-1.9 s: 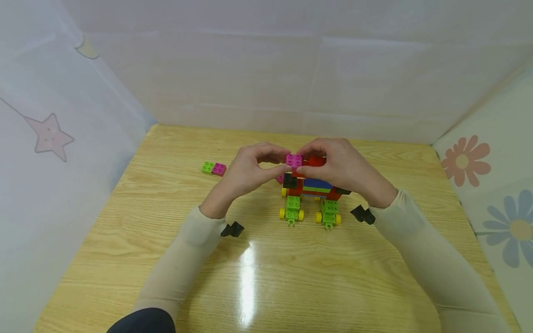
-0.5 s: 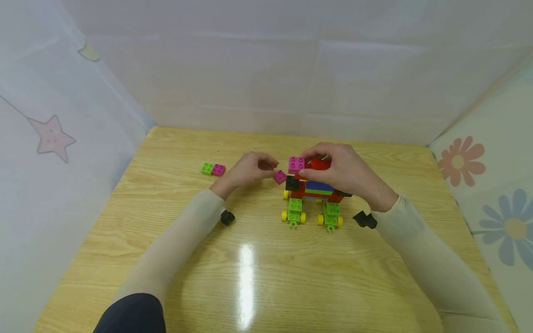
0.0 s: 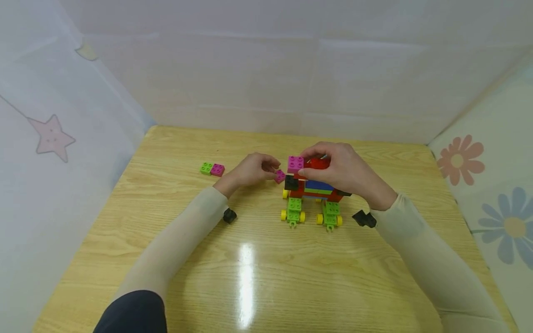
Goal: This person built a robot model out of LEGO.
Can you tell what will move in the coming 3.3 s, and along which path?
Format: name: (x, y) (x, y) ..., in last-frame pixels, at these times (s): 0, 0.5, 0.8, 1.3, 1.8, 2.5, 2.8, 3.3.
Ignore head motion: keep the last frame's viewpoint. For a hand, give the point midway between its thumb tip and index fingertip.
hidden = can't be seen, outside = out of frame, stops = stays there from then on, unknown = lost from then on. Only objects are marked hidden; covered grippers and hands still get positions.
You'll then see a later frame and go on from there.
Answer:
pink square LEGO brick: (279, 176) (280, 176) (281, 178) (281, 178) (281, 177) (276, 163) (273, 155) (276, 148)
left hand: (272, 171) (273, 174) (273, 175) (273, 177) (273, 177) (267, 162) (265, 155) (267, 149)

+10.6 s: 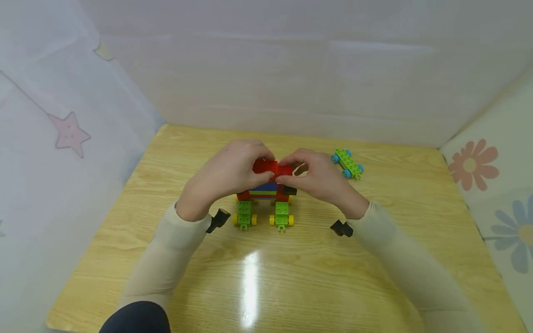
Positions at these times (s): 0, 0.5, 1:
multicolored LEGO robot model on wheels: (264, 191) (246, 192) (240, 193)
left hand: (267, 172) (250, 175) (242, 174)
right hand: (271, 174) (250, 175) (260, 174)

